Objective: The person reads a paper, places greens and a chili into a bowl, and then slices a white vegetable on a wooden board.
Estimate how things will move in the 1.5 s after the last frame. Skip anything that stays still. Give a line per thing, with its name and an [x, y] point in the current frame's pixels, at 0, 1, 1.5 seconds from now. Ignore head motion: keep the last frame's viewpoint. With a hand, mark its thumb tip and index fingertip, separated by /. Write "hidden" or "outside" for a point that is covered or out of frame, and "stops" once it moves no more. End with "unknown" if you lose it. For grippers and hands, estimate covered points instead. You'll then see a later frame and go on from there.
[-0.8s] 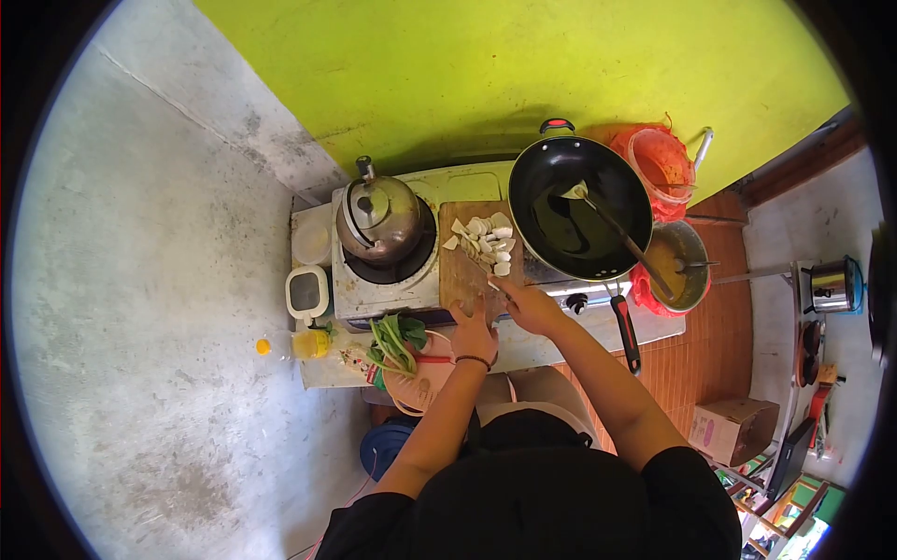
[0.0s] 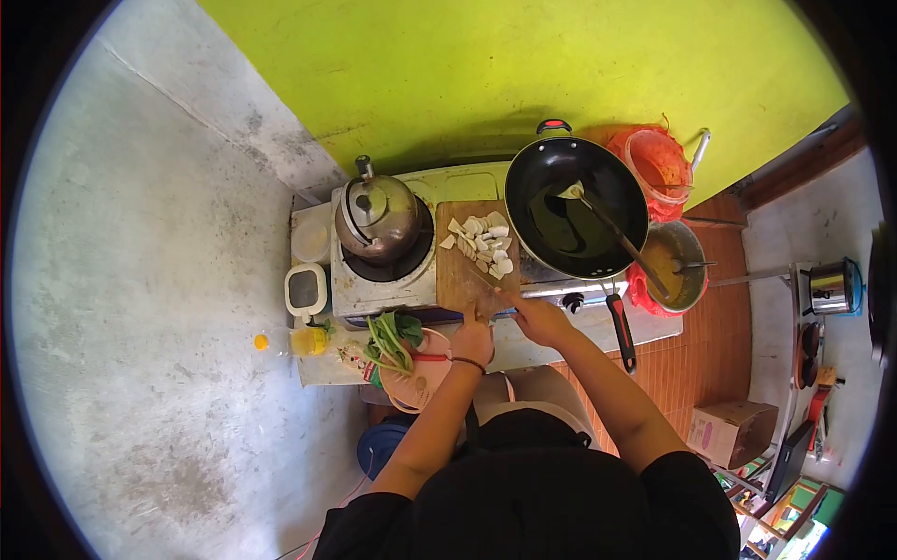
small kitchen knife: [489, 284] [441, 370] [440, 372]
left hand: [490, 329]/[481, 314] [402, 372]/[396, 366] [415, 370]/[412, 360]
right hand: [518, 317]/[502, 291] [476, 392]/[454, 369] [471, 395]/[452, 372]

